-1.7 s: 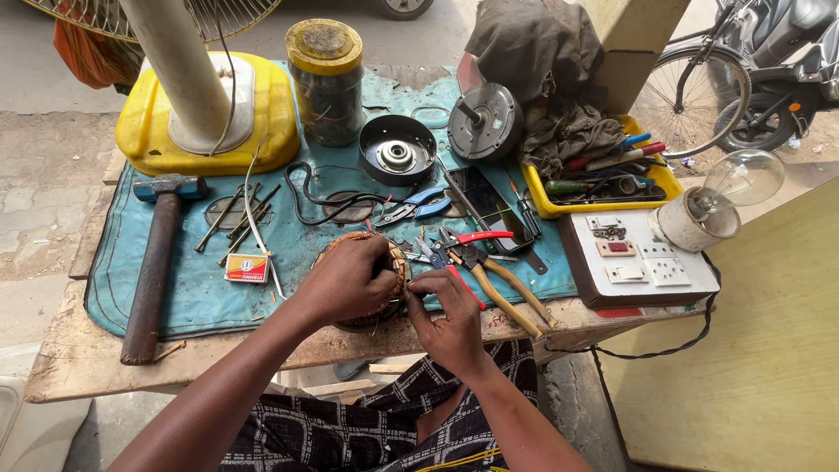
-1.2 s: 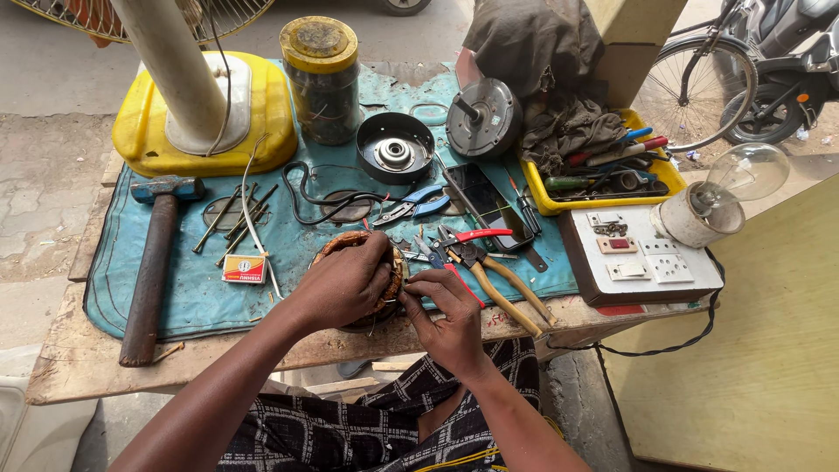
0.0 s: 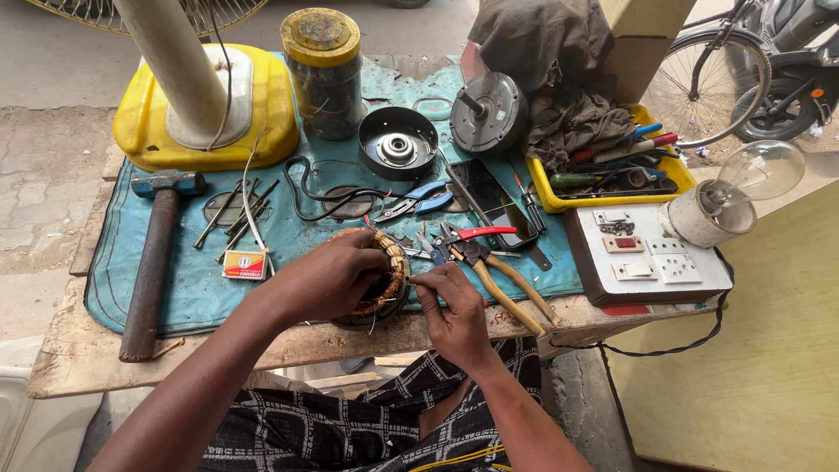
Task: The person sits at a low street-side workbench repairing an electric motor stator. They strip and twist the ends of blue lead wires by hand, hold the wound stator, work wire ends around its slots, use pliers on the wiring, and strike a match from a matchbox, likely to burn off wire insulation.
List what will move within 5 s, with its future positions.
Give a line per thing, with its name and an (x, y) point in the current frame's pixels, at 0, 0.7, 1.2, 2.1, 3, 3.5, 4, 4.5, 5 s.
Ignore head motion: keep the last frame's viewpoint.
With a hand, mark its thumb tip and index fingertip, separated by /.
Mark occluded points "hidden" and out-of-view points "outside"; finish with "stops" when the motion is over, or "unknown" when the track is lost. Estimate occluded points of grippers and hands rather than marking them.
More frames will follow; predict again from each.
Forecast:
left hand: (375, 281)/(388, 268) (388, 271)/(381, 268) (375, 280)/(371, 264) (396, 259)/(398, 264) (381, 284)/(375, 277) (385, 289)/(377, 281) (394, 279)/(385, 264) (458, 281)/(448, 261) (389, 282)/(356, 264)
right hand: (418, 287)/(413, 279) (408, 295)/(415, 288) (411, 297)/(418, 291) (406, 289)/(408, 267) (404, 288)/(403, 272) (407, 298)/(403, 279) (412, 285)/(407, 270) (440, 289)/(438, 281) (470, 266)/(456, 282)

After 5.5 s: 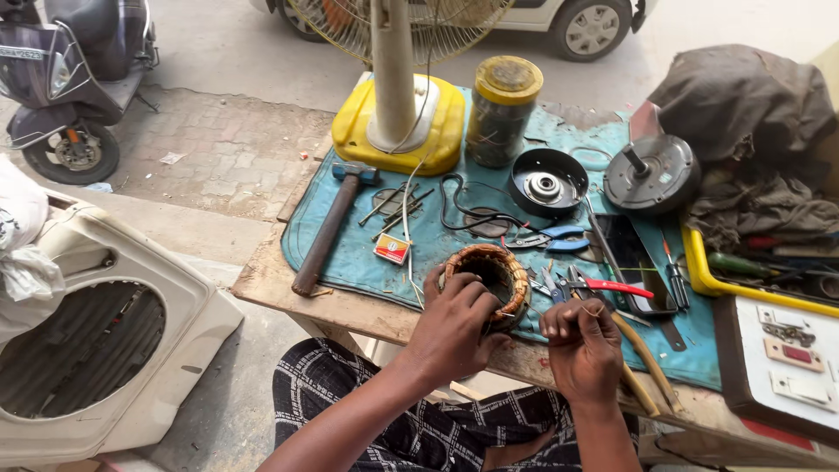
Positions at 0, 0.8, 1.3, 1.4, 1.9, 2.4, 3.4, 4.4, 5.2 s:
left hand: (502, 342)/(491, 304) (494, 346)/(484, 313) (481, 327)/(478, 319) (479, 329)/(476, 321) (482, 329)/(479, 321) (485, 330)/(482, 323) (474, 324)/(478, 317) (471, 333)/(478, 330) (483, 341)/(471, 316)
right hand: (593, 309)/(574, 320) (551, 388)/(529, 360) (520, 344)/(522, 334) (521, 336)/(525, 328) (514, 334)/(518, 323) (514, 337)/(517, 325) (515, 338)/(517, 326) (504, 336)/(509, 324) (494, 337)/(495, 336)

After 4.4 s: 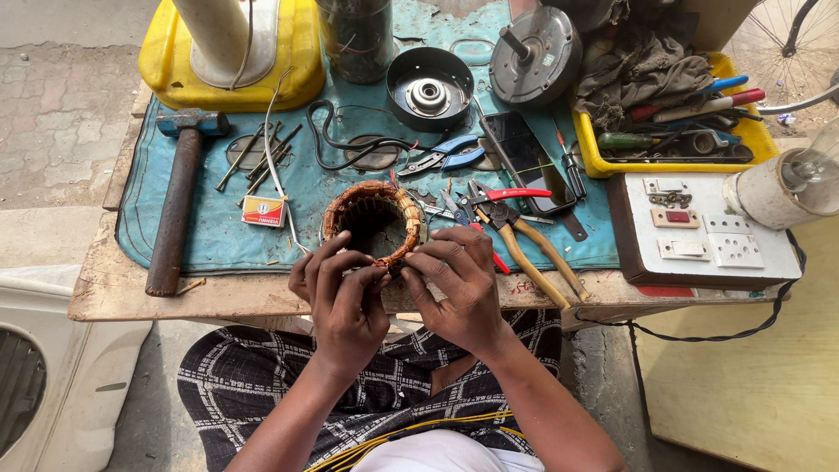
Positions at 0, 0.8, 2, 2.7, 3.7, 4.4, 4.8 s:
left hand: (374, 276)/(379, 272) (389, 281)/(367, 260) (389, 288)/(378, 278) (395, 291)/(392, 277) (399, 292)/(395, 275) (406, 294)/(402, 276) (407, 295)/(403, 275)
right hand: (408, 270)/(409, 258) (398, 274)/(398, 273) (409, 278)/(412, 280) (412, 283)/(409, 285) (414, 285)/(411, 286) (409, 300)/(421, 279) (427, 290)/(436, 281)

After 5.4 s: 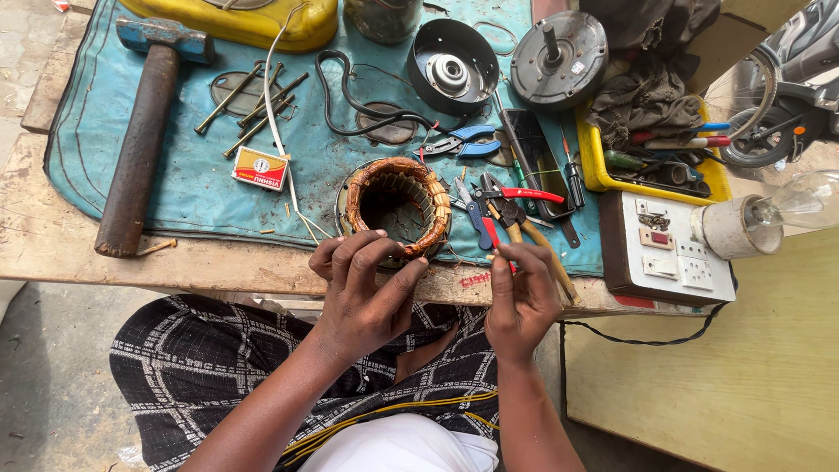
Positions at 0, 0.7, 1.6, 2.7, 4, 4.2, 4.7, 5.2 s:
left hand: (409, 284)/(421, 263) (412, 280)/(422, 260) (411, 285)/(423, 265) (417, 275)/(421, 258) (420, 279)/(425, 258) (418, 277)/(424, 257) (419, 278)/(423, 260) (390, 303)/(388, 292)
right hand: (500, 259)/(501, 247) (435, 282)/(439, 280) (434, 288)/(438, 287) (439, 268)/(450, 273) (432, 277)/(443, 268) (435, 269)/(447, 270) (429, 286)/(454, 279) (500, 331)/(525, 320)

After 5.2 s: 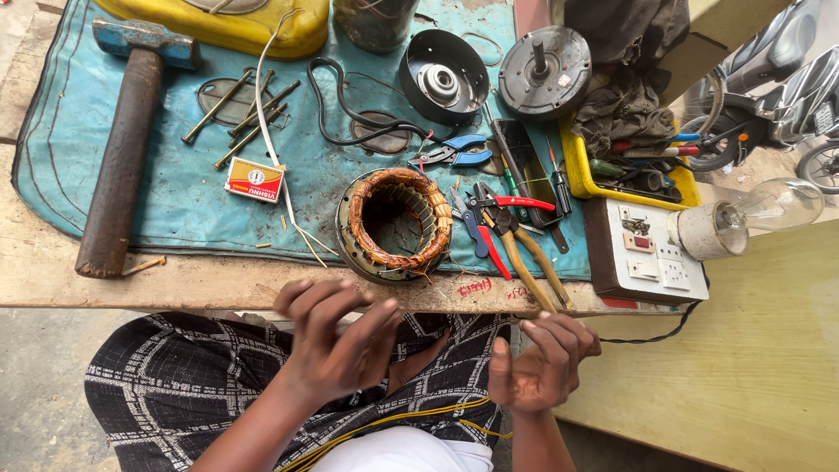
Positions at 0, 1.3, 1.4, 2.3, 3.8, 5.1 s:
red and yellow matchbox: (254, 180) (254, 180) (254, 180) (261, 176) (413, 373) (399, 368)
left hand: (391, 315)/(391, 304) (103, 456)/outside (115, 445)/(78, 460) (282, 185)/(234, 160) (387, 360)/(405, 334) (382, 353)/(396, 327)
right hand: (500, 339)/(524, 327) (408, 381)/(415, 378) (408, 384)/(415, 380) (418, 384)/(432, 381) (417, 406)/(406, 392) (420, 343)/(416, 345)

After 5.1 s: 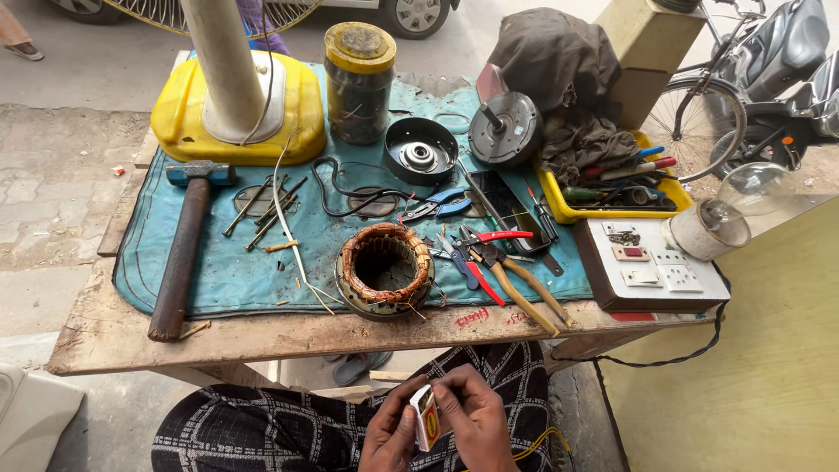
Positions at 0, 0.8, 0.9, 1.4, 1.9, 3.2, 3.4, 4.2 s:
red and yellow matchbox: (425, 417) (382, 415) (388, 416) (405, 398) (409, 406) (286, 255) stops
left hand: (409, 405)/(422, 378) (397, 433)/(387, 389) (398, 432)/(389, 391) (414, 415)/(403, 382) (412, 420)/(406, 385) (428, 365)/(468, 292) (428, 368)/(468, 294) (434, 358)/(466, 298)
right hand: (440, 387)/(437, 390) (458, 405)/(453, 382) (460, 400)/(454, 383) (466, 380)/(468, 371) (456, 384)/(469, 366) (450, 333)/(445, 327) stops

